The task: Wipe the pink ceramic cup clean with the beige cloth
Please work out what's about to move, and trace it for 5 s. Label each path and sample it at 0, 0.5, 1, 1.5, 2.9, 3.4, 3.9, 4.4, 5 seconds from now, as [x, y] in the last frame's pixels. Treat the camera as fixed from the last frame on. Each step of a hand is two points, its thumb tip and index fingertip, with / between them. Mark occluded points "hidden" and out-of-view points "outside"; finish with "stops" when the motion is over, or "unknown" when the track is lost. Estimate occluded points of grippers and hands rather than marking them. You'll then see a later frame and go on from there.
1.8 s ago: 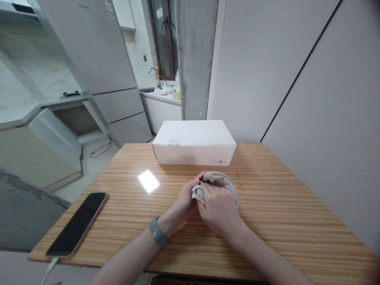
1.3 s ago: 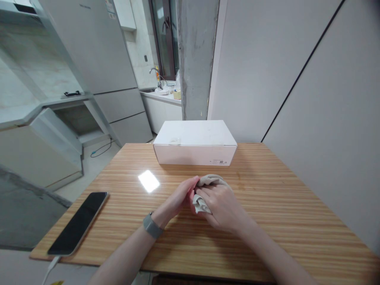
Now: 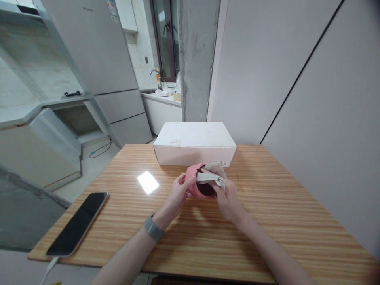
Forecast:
pink ceramic cup: [199, 181] [193, 176] [205, 186] [205, 184] [208, 189] [206, 189] [208, 195] [203, 183] [208, 195]
beige cloth: [214, 175] [229, 167] [217, 163] [217, 166] [216, 170] [216, 170] [213, 172] [214, 168] [212, 171]
left hand: [197, 176]/[198, 174] [181, 165]/[190, 164] [189, 172]/[201, 173] [192, 176]/[199, 173] [199, 182]/[201, 176] [194, 174]/[200, 177] [195, 182]/[203, 182] [198, 181]/[191, 173] [197, 184]/[204, 181]
right hand: [211, 181]/[201, 171] [243, 160]/[233, 155] [223, 167]/[216, 168] [221, 167]/[208, 170] [226, 165]/[214, 165] [225, 166]/[214, 164] [222, 166]/[213, 168] [222, 168]/[211, 162] [221, 166]/[212, 170]

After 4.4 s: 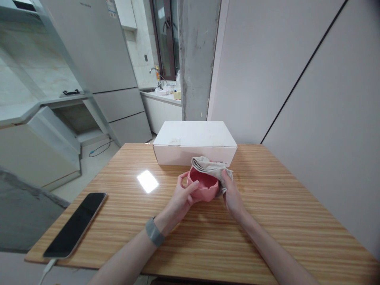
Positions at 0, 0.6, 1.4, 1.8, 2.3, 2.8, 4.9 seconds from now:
pink ceramic cup: [203, 184] [208, 196] [206, 187] [207, 195] [206, 185] [207, 194] [209, 188]
left hand: [198, 181]/[191, 173] [197, 185]/[204, 181] [193, 175]/[202, 176] [193, 179]/[204, 183] [195, 179]/[200, 173] [195, 179]/[206, 187] [194, 181]/[201, 181]

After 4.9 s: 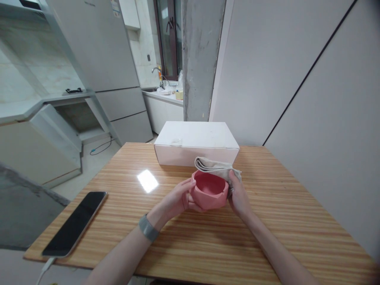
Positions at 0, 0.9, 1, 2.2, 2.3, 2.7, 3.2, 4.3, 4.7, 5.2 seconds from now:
pink ceramic cup: [210, 190] [207, 187] [206, 189] [206, 191] [207, 190] [204, 184] [199, 180] [195, 177] [203, 174] [197, 177]
left hand: [195, 182]/[202, 182] [192, 176]/[200, 177] [192, 176]/[199, 174] [193, 175]/[205, 179] [194, 177]/[204, 180] [193, 175]/[196, 172] [192, 178]/[194, 172] [188, 174]/[184, 174] [190, 175]/[191, 170] [197, 181]/[185, 168]

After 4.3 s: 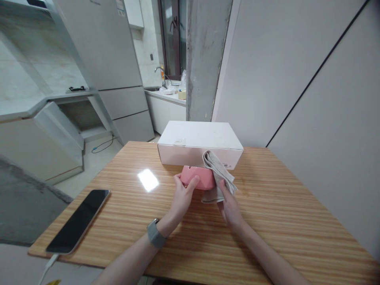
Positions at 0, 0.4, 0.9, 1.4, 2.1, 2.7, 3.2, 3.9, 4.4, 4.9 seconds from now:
pink ceramic cup: [198, 178] [207, 175] [201, 177] [205, 176] [202, 176] [208, 174] [204, 177] [210, 176] [206, 177] [204, 180]
left hand: [192, 174]/[187, 174] [194, 175]/[195, 170] [201, 182]/[189, 168] [192, 173]/[192, 165] [200, 179]/[189, 167] [190, 171]/[192, 164] [192, 175]/[200, 171] [195, 175]/[194, 166] [197, 177]/[199, 169] [203, 182]/[188, 166]

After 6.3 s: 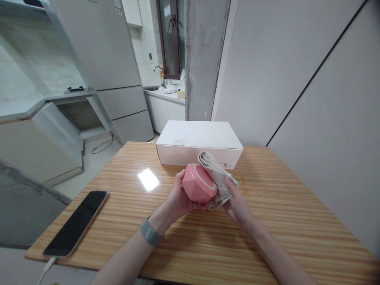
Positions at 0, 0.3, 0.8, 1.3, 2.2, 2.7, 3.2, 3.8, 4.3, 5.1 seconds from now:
beige cloth: hidden [218, 178] [222, 178] [220, 179] [221, 179] [225, 177] [222, 179] [226, 177] [222, 180] [221, 181]
left hand: [185, 169]/[209, 183] [189, 173]/[198, 171] [194, 176]/[199, 170] [198, 180]/[193, 166] [200, 182]/[187, 164] [198, 181]/[196, 171] [201, 184]/[187, 164] [197, 181]/[195, 173] [198, 181]/[188, 166] [204, 186]/[192, 167]

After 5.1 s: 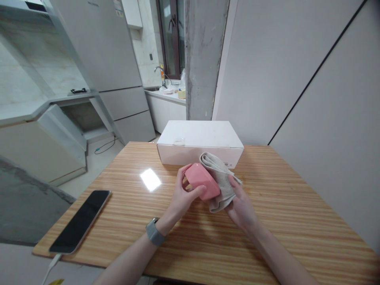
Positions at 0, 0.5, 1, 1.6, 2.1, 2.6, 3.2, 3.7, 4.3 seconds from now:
pink ceramic cup: [202, 181] [204, 182] [206, 180] [206, 181] [206, 182] [210, 188] [207, 185] [205, 182] [195, 177]
beige cloth: [221, 180] [224, 179] [226, 178] [228, 177] [225, 179] [225, 182] [225, 184] [226, 184] [238, 189]
left hand: [204, 185]/[192, 167] [198, 178]/[196, 169] [209, 193]/[193, 168] [205, 187]/[195, 169] [211, 201]/[197, 165] [216, 209]/[205, 171] [213, 205]/[205, 168] [211, 199]/[192, 161] [201, 181]/[182, 161]
right hand: [227, 174]/[215, 173] [230, 171]/[217, 171] [232, 170]/[221, 169] [235, 170]/[223, 168] [232, 169]/[221, 168] [223, 173]/[207, 174] [228, 171]/[212, 172] [230, 169]/[217, 169] [255, 176]/[242, 173]

